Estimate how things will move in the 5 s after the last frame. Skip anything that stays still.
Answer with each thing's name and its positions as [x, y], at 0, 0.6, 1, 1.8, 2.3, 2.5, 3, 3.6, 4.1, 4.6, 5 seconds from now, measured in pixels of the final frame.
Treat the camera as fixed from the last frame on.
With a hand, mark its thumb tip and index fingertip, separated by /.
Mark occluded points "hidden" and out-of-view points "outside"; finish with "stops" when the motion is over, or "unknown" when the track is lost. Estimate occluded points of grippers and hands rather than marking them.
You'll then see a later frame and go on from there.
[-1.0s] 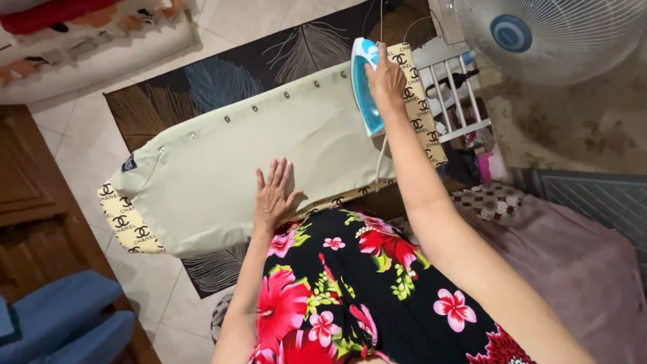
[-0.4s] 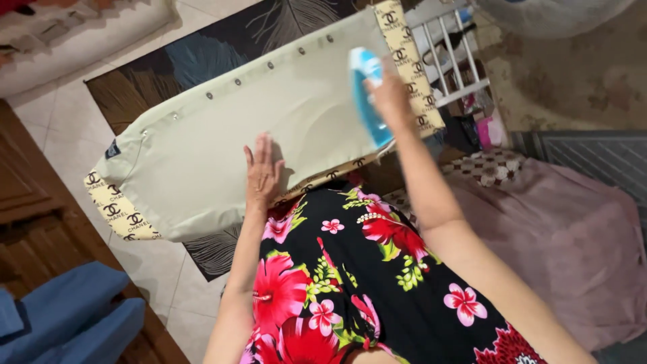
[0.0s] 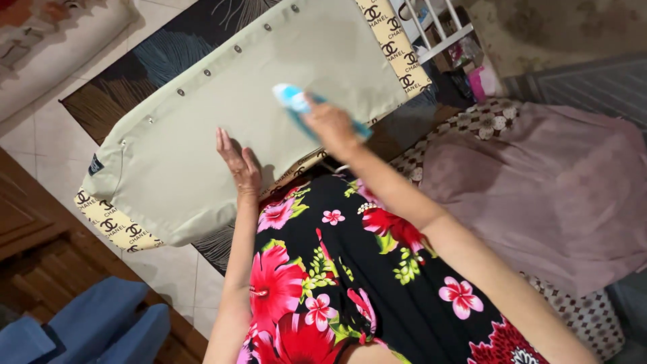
blue and white iron: [318, 114] [363, 114] [365, 111] [310, 81] [288, 87] [280, 74] [275, 89] [250, 100] [232, 124] [207, 152] [348, 86]
left hand: [247, 149]/[224, 129] [289, 153]/[271, 125] [288, 154]/[267, 125] [288, 154]/[254, 124] [287, 154]/[254, 124] [289, 156]/[256, 125] [206, 177]/[173, 170] [203, 185]/[170, 181] [207, 186]/[172, 181] [209, 192]/[170, 189] [201, 199]/[164, 198]
right hand: [306, 118]/[306, 100] [358, 106]/[369, 85] [361, 100]/[369, 80] [303, 63]/[307, 33] [282, 72]/[283, 43] [273, 55]/[275, 26] [267, 71]/[271, 39] [239, 84]/[236, 57] [225, 110]/[212, 88] [191, 160]/[170, 140] [344, 74]/[355, 42]

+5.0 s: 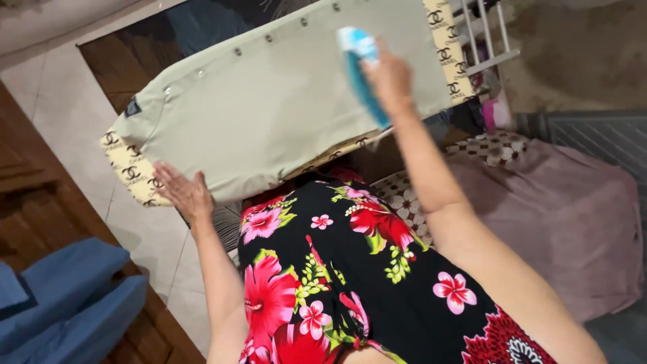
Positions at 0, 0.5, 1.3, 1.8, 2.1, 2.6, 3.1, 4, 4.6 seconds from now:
blue and white iron: [366, 76] [331, 113] [398, 96] [370, 100] [414, 85] [368, 59] [474, 31] [476, 7] [473, 6]
left hand: [201, 172]/[164, 166] [186, 175]/[150, 167] [177, 174]/[142, 170] [179, 177]/[144, 171] [177, 180]/[144, 175] [178, 179]/[144, 173] [180, 178]/[148, 171] [181, 171]/[151, 175] [194, 185]/[165, 193]
right hand: [364, 63]/[380, 33] [313, 118]/[310, 97] [399, 85]/[410, 67] [356, 94]/[363, 73] [417, 73]/[429, 49] [358, 50]/[367, 23] [473, 15]/outside outside outside

